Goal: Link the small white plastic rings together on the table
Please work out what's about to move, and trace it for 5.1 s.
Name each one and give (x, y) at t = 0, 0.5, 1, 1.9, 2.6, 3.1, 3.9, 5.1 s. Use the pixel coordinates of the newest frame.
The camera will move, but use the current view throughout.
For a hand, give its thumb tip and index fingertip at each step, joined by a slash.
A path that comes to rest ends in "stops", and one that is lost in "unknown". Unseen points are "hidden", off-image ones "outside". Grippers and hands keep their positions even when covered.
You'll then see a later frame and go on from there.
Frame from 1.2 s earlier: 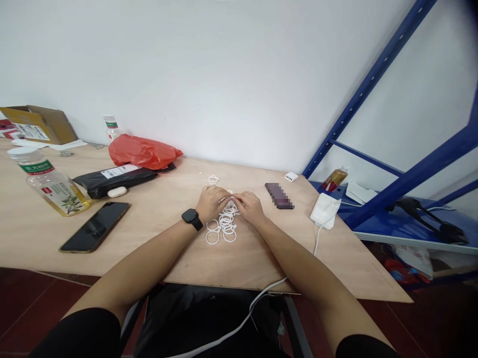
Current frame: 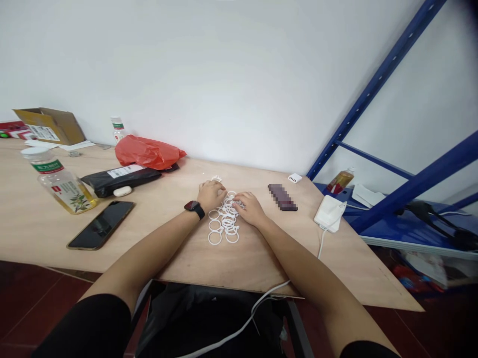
white plastic ring: (216, 179) (216, 179) (216, 179) (216, 179) (216, 179) (215, 180) (233, 198) hidden
left hand: (226, 192)/(225, 191) (217, 187)/(216, 188) (218, 188)/(217, 189) (232, 201)/(230, 202) (227, 192)/(227, 190) (219, 186)/(216, 181) (231, 205)/(232, 204) (231, 202)/(232, 197)

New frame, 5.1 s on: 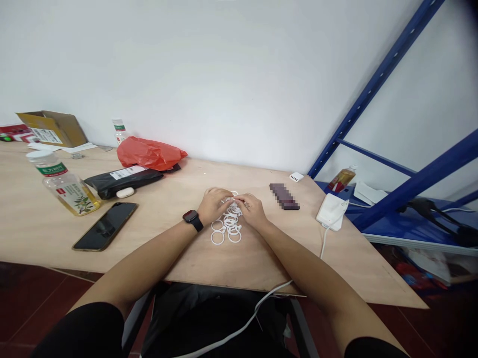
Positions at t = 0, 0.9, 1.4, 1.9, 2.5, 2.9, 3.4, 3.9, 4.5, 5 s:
left hand: (233, 201)/(234, 197) (233, 235)/(238, 204) (234, 232)/(237, 204) (234, 229)/(232, 208) (235, 225)/(231, 208) (236, 223)/(230, 208) (229, 209)/(231, 205) (228, 202)/(231, 202) (232, 206)/(235, 207) (232, 205)/(235, 206)
right hand: (236, 199)/(233, 199) (242, 197)/(239, 195) (235, 202)/(232, 195) (235, 202)/(235, 197) (234, 203)/(233, 200) (230, 212)/(232, 206) (244, 196)/(238, 194) (235, 203)/(231, 200) (241, 206)/(236, 205) (243, 206)/(238, 205)

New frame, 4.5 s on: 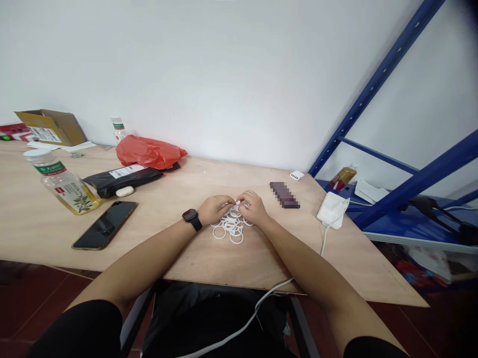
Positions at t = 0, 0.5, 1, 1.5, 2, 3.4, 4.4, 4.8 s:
white plastic ring: (238, 203) (239, 203) (237, 195) (244, 192) (236, 189) stops
left hand: (232, 204)/(235, 205) (232, 204)/(235, 205) (232, 203)/(234, 199) (237, 217)/(238, 208) (237, 219)/(238, 212) (232, 206)/(233, 201) stops
right hand: (241, 205)/(236, 203) (243, 205)/(238, 204) (242, 194)/(239, 195) (252, 191)/(251, 192) (254, 191)/(252, 197) (241, 203)/(237, 197) (237, 204)/(233, 202) (239, 204)/(236, 205)

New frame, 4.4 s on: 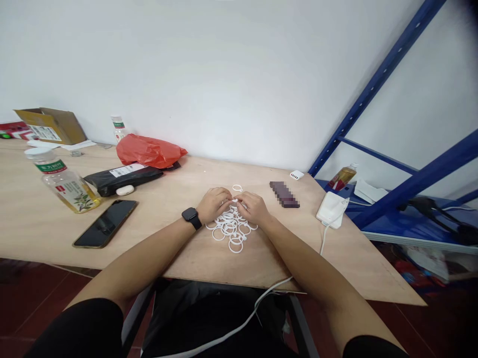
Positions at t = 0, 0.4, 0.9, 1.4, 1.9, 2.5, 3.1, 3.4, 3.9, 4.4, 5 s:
white plastic ring: (235, 201) (236, 203) (239, 200) (244, 194) stops
white plastic ring: hidden hidden hidden (217, 201) (224, 197) (232, 202) stops
left hand: (232, 202)/(232, 201) (234, 204)/(233, 203) (234, 204)/(233, 202) (217, 199)/(217, 200) (223, 192)/(223, 191) (227, 200)/(231, 200) stops
right hand: (237, 203)/(233, 201) (239, 204)/(236, 204) (245, 198)/(239, 200) (250, 192)/(249, 184) (236, 200)/(235, 189) (236, 200)/(234, 202) (236, 200)/(235, 203) (233, 203)/(235, 206) (237, 201)/(238, 208) stops

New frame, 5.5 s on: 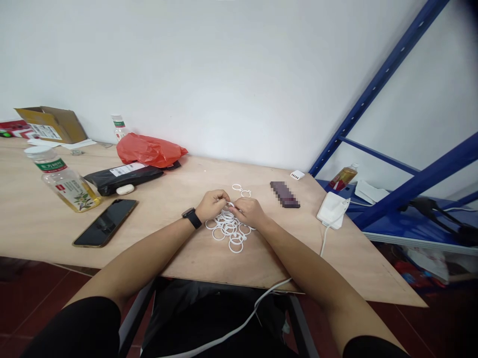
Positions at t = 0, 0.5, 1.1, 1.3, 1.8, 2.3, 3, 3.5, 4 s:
white plastic ring: (231, 205) (247, 194) hidden hidden hidden hidden hidden hidden hidden
left hand: (223, 201)/(229, 202) (227, 207)/(229, 208) (229, 203)/(230, 200) (229, 203)/(233, 199) (232, 203)/(235, 201) (234, 207)/(235, 206) (233, 209)/(231, 209) (232, 203)/(233, 203) (235, 207)/(233, 209)
right hand: (230, 207)/(235, 212) (244, 198)/(246, 189) (236, 203)/(234, 201) (237, 202)/(236, 204) (238, 202)/(237, 206) (245, 201)/(239, 204) (241, 205)/(237, 204) (236, 200)/(233, 199) (238, 205)/(234, 204)

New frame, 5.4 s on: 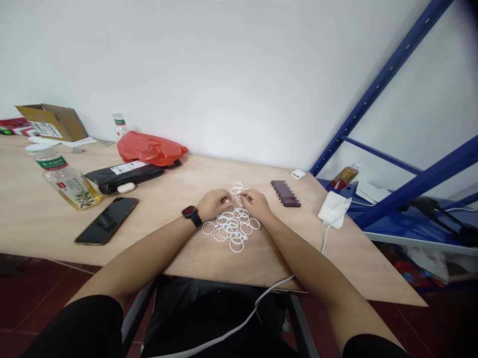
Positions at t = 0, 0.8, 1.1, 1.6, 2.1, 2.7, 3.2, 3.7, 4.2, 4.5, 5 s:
white plastic ring: (240, 198) (233, 200) (231, 201) (232, 203) (232, 197) (232, 197) (231, 197) (231, 199) (231, 198) (232, 199) (235, 203)
left hand: (234, 204)/(231, 201) (227, 200)/(235, 199) (227, 201)/(234, 200) (226, 202)/(233, 203) (222, 198)/(231, 188) (217, 203)/(222, 204) (219, 207)/(225, 205) (222, 197)/(226, 193) (230, 198)/(233, 195) (231, 197)/(232, 196) (235, 206)/(235, 207)
right hand: (241, 196)/(238, 195) (239, 198)/(234, 197) (235, 202)/(229, 198) (233, 204)/(229, 203) (240, 197)/(238, 196) (239, 200)/(235, 197) (238, 201)/(234, 198) (232, 205)/(230, 199) (234, 201)/(231, 198) (235, 201)/(231, 197) (240, 203)/(235, 204)

